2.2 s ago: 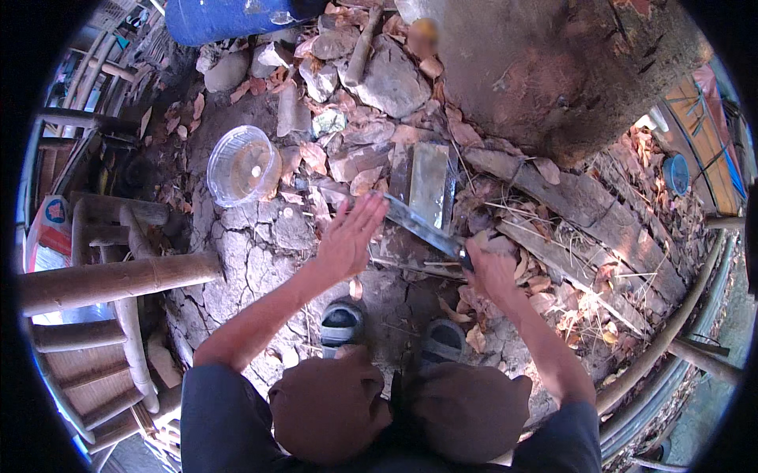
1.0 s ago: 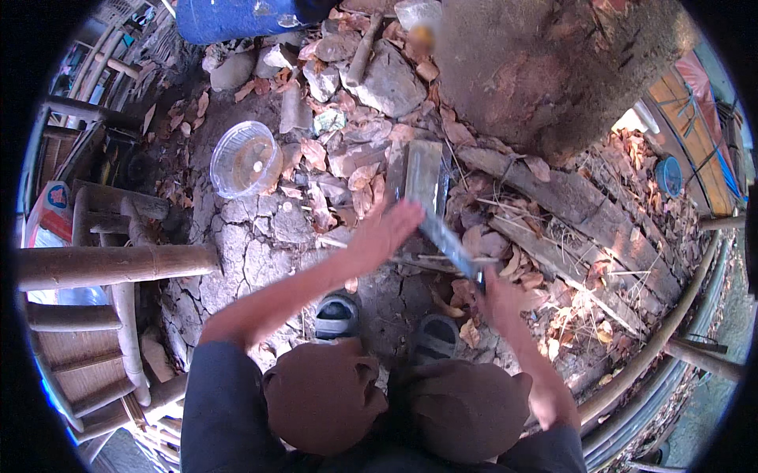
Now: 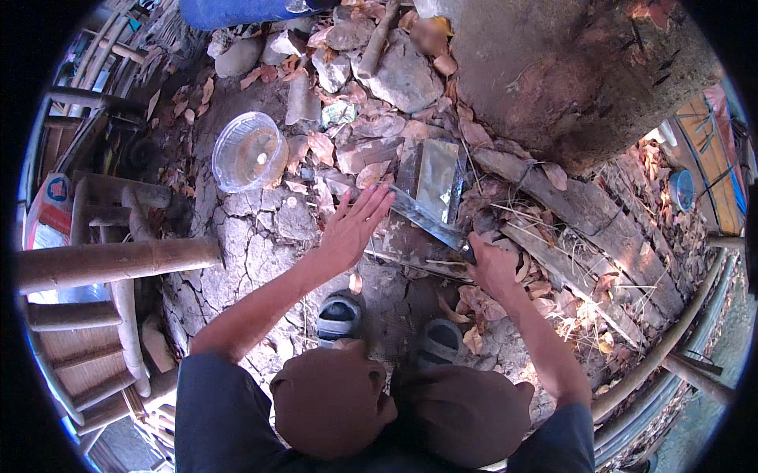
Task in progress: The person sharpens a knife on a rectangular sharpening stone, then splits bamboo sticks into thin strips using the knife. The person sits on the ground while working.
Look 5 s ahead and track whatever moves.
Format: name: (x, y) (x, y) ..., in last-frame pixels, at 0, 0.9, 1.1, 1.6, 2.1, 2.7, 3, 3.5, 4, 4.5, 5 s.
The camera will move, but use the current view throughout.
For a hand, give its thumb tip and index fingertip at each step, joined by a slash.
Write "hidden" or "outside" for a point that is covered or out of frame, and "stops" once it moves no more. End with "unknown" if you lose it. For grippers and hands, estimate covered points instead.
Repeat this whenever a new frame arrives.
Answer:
large knife with black handle: (431, 225) (437, 184) (454, 190) (455, 237) (472, 203) (453, 195) (445, 199) (435, 147) (408, 197) (406, 211) (397, 217)
left hand: (363, 212)/(392, 180) (370, 184)/(394, 155) (387, 197)/(413, 164) (390, 221)/(424, 196) (415, 188)/(448, 162) (391, 192)/(421, 164) (379, 196)/(403, 163) (365, 132)/(373, 89) (255, 141)/(258, 149) (383, 212)/(393, 182) (349, 182)/(361, 180)
right hand: (475, 247)/(478, 227) (477, 226)/(479, 199) (483, 245)/(488, 220) (485, 282)/(494, 263) (491, 251)/(503, 228) (482, 246)/(488, 221) (476, 240)/(481, 210) (476, 196)/(486, 171) (422, 240)/(420, 247) (421, 249)/(414, 258) (429, 276)/(445, 254)

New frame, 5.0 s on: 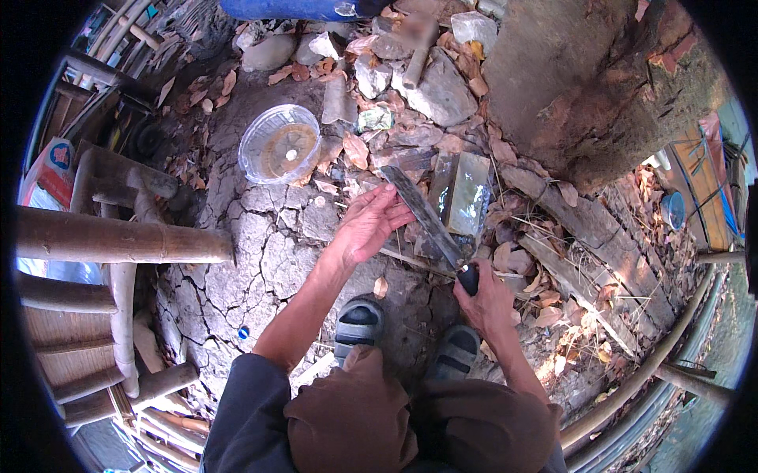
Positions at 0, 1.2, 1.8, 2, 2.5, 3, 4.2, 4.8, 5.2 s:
large knife with black handle: (434, 225) (431, 237) (439, 237) (444, 240) (479, 229) (476, 238) (475, 262) (464, 216) (451, 229)
left hand: (393, 186)/(403, 187) (405, 191)/(403, 212) (407, 188)/(421, 187) (414, 192)/(427, 184) (435, 222)/(446, 184) (428, 214)/(455, 191) (420, 243)/(452, 220) (412, 210)/(436, 179) (390, 216)/(412, 182)
right hand: (456, 283)/(473, 263) (468, 293)/(477, 277) (453, 293)/(467, 280) (458, 296)/(472, 288) (495, 277)/(507, 256) (499, 282)/(509, 265) (498, 306)/(508, 285) (496, 263)/(500, 237) (490, 246)/(491, 220)

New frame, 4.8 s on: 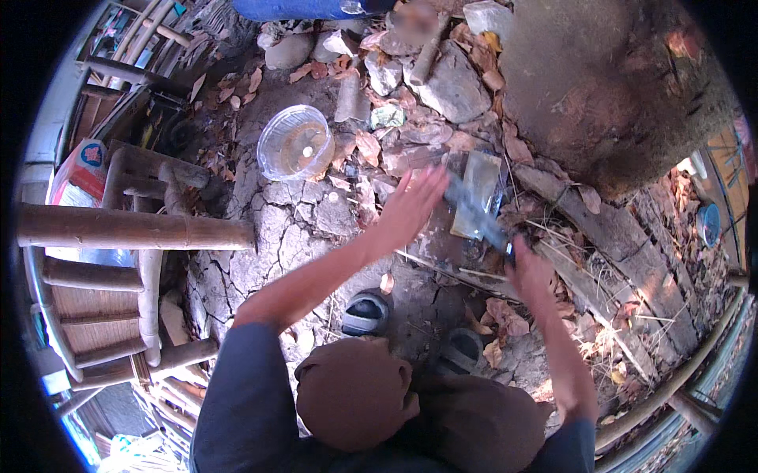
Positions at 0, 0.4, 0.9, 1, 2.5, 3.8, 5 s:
large knife with black handle: (477, 215) (461, 229) (476, 171) (469, 214) (505, 216) (498, 260) (485, 164)
left hand: (421, 208)/(446, 177) (400, 213)/(422, 179) (407, 187)/(428, 152) (400, 210)/(426, 178) (453, 199)/(485, 175) (487, 242)/(488, 196) (466, 174)/(455, 124)
right hand: (511, 266)/(516, 239) (504, 249)/(505, 222) (514, 221)/(516, 197) (508, 256)/(511, 232) (524, 272)/(534, 253) (510, 292)/(515, 284) (496, 201)/(504, 198)

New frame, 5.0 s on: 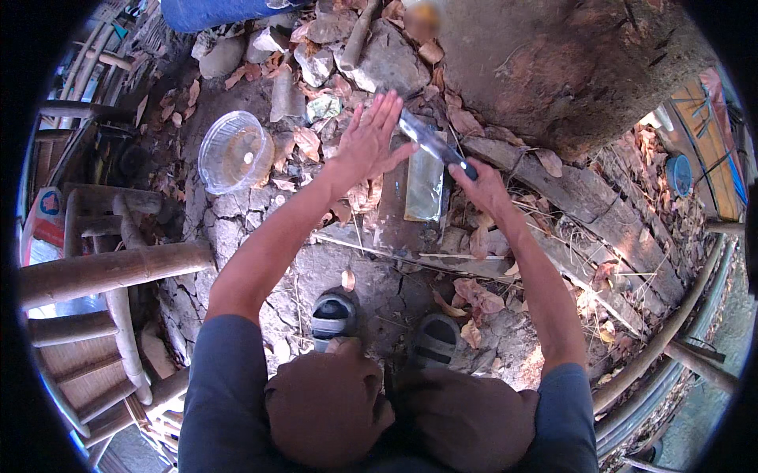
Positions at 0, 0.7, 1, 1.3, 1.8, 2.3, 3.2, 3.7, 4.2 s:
large knife with black handle: (434, 143) (430, 156) (442, 153) (457, 168) (465, 242) (476, 197) (439, 157) (436, 197) (435, 178)
left hand: (414, 156)/(398, 106) (413, 171)/(395, 119) (430, 162)/(411, 111) (445, 178)/(430, 124) (446, 240)/(444, 184) (459, 211)/(458, 155) (423, 167)/(408, 113) (417, 209)/(405, 157) (252, 105)/(257, 106)
right hand: (450, 180)/(459, 175) (449, 184)/(457, 180) (462, 194)/(468, 187) (475, 207)/(482, 204) (482, 263)/(487, 251) (494, 230)/(498, 231) (455, 185)/(461, 185) (460, 218)/(469, 208) (478, 227)/(491, 205)

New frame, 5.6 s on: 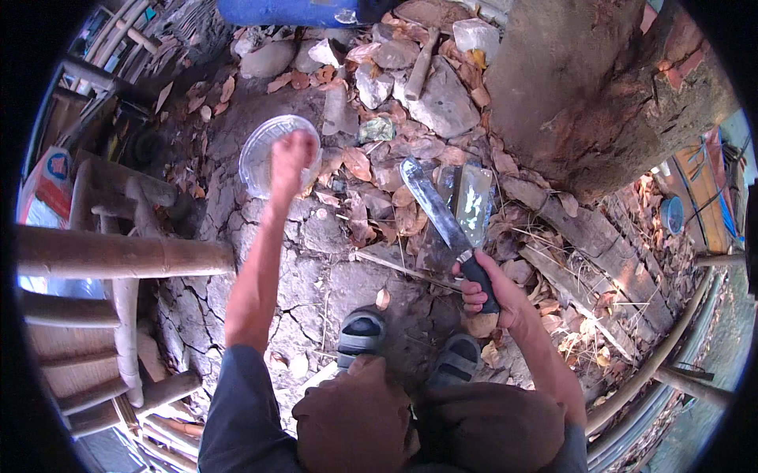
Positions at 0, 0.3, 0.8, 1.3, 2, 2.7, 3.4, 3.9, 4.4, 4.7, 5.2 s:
large knife with black handle: (448, 228) (476, 225) outside outside (171, 465) (154, 452) outside outside outside hidden outside
left hand: (304, 128)/(312, 143) (402, 227)/(408, 188) (161, 303)/(167, 248) (302, 92)/(345, 51) (328, 395)/(332, 328) outside outside outside unknown
right hand: (477, 251)/(457, 271) (501, 266)/(483, 287) outside outside (142, 445)/(132, 426) (145, 452)/(127, 416) outside outside outside unknown

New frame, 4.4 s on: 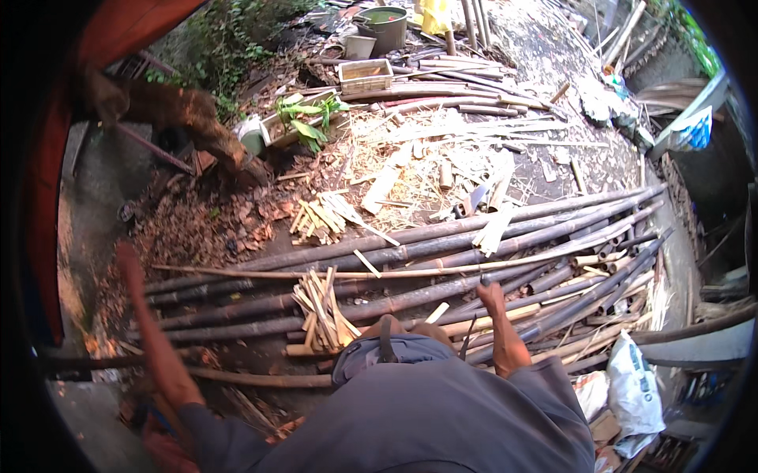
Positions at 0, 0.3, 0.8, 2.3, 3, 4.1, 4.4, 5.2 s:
large knife with black handle: (486, 263) (495, 247) (496, 201) (434, 135) (439, 131) (413, 177) (422, 170) (403, 160)
short flat bamboo stick: (364, 179) (364, 179) (364, 179) (364, 179) (364, 179) (376, 160) (382, 161) (393, 167)
left hand: (141, 249)/(135, 242) (144, 157)/(145, 148) (388, 224)/(381, 228) (373, 163)/(373, 161) (370, 174)/(368, 175) (373, 155)/(370, 152) (379, 159)/(376, 155) (392, 166)/(397, 170)
right hand: (483, 289)/(490, 294) (488, 265)/(495, 273) (503, 213)/(510, 217) (432, 142)/(433, 147) (437, 137)/(437, 140) (414, 192)/(417, 195) (423, 186)/(427, 177) (407, 163)/(408, 170)

